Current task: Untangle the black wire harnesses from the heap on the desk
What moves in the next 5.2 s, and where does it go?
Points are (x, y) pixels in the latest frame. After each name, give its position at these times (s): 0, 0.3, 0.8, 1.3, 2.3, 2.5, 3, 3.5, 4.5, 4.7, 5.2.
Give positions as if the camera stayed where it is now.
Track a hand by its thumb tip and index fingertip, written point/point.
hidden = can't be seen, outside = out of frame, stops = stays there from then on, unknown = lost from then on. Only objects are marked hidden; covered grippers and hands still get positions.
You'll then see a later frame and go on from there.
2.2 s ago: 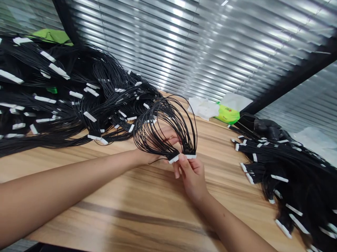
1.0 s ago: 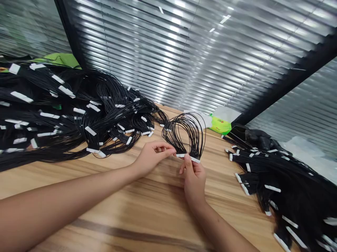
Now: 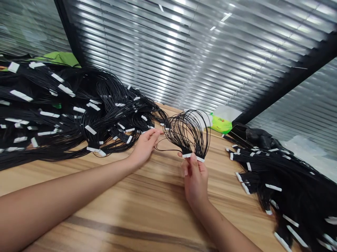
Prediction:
left hand: (162, 131)/(163, 135) (166, 135)/(166, 136) (169, 146)/(172, 149) (161, 136)/(160, 135) (176, 149)/(174, 149) (176, 150)/(174, 151) (174, 148)/(169, 152) (172, 146)/(165, 148) (172, 148)/(165, 151) (173, 149)/(174, 152) (175, 150)/(173, 152)
right hand: (193, 153)/(187, 164) (186, 158)/(181, 168) (187, 157)/(184, 170) (190, 156)/(185, 167) (188, 154)/(183, 165) (187, 154)/(183, 166) (189, 154)/(183, 162) (190, 152)/(183, 158) (188, 154)/(182, 165) stops

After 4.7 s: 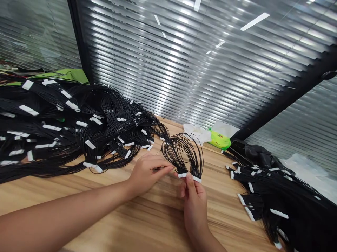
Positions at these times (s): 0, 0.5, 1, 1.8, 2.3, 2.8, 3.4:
black wire harness with white connectors: (183, 155) (181, 156) (180, 156) (179, 155) (173, 157) (170, 158) (164, 160)
left hand: (173, 167)/(174, 170) (176, 168)/(173, 170) (173, 168)/(171, 172) (163, 151)/(163, 157) (157, 144)/(158, 145) (169, 157)/(172, 151) (169, 156)/(173, 158)
right hand: (189, 172)/(182, 184) (186, 173)/(182, 186) (185, 174)/(178, 181) (187, 178)/(180, 190) (183, 177)/(178, 190) (183, 177)/(177, 190) (178, 177)/(174, 193)

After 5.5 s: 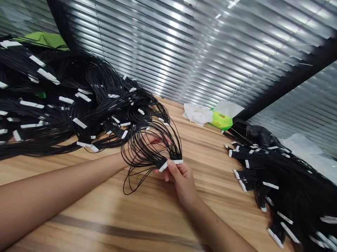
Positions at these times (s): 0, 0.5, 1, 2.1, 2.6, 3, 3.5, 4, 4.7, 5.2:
black wire harness with white connectors: (152, 148) (172, 138) (185, 131) (183, 132) (181, 132) stops
left hand: (169, 144)/(171, 144) (169, 138)/(170, 139) (156, 128)/(157, 123) (165, 145)/(176, 147) (171, 145)/(169, 149) (172, 145)/(175, 148) (168, 146)/(167, 147) (170, 145)/(166, 144) (173, 152)/(165, 154) (161, 134)/(162, 132)
right hand: (168, 160)/(162, 170) (182, 153)/(178, 164) (189, 148)/(183, 155) (188, 149)/(181, 156) (183, 148)/(179, 157) (186, 148)/(182, 159) (183, 148)/(179, 157) (184, 147)/(179, 154) (190, 145)/(184, 151) (193, 144)/(193, 150)

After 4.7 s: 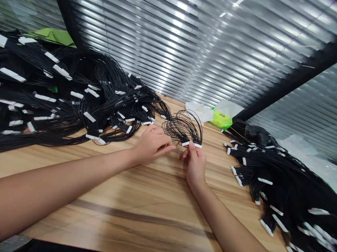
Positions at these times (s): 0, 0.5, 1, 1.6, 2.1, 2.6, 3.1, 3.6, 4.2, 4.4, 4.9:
black wire harness with white connectors: (183, 128) (183, 127) (204, 126) (178, 137) (162, 142) (161, 138) (161, 137) (178, 128) (183, 128) stops
left hand: (175, 146)/(167, 148) (164, 130)/(165, 128) (164, 139)/(171, 122) (168, 133)/(172, 136) unknown
right hand: (191, 140)/(185, 146) (194, 140)/(194, 145) (202, 141)/(198, 147) (191, 144)/(190, 155) (182, 147)/(180, 156) (176, 154)/(168, 157) (175, 155)/(168, 157) (187, 145)/(182, 154) stops

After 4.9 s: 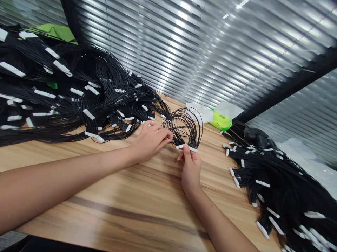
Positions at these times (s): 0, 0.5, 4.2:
black wire harness with white connectors: (183, 129) (180, 130) (152, 141)
left hand: (171, 139)/(169, 140) (173, 151)/(164, 150) (167, 138)/(170, 138)
right hand: (185, 144)/(181, 151) (188, 142)/(184, 149) (171, 150)/(166, 161)

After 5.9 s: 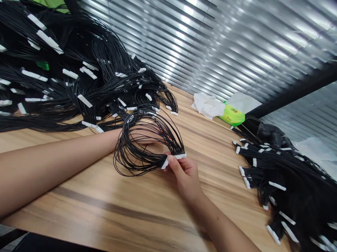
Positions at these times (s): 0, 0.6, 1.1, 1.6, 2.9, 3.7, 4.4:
black wire harness with white connectors: (148, 141) (185, 122) (193, 122) (195, 120) (188, 120) stops
right hand: (168, 156)/(161, 161) (200, 142)/(194, 153) (203, 140)/(197, 149) (201, 142)/(193, 153) (191, 139)/(185, 150) (194, 140)/(187, 150) (197, 139)/(192, 147)

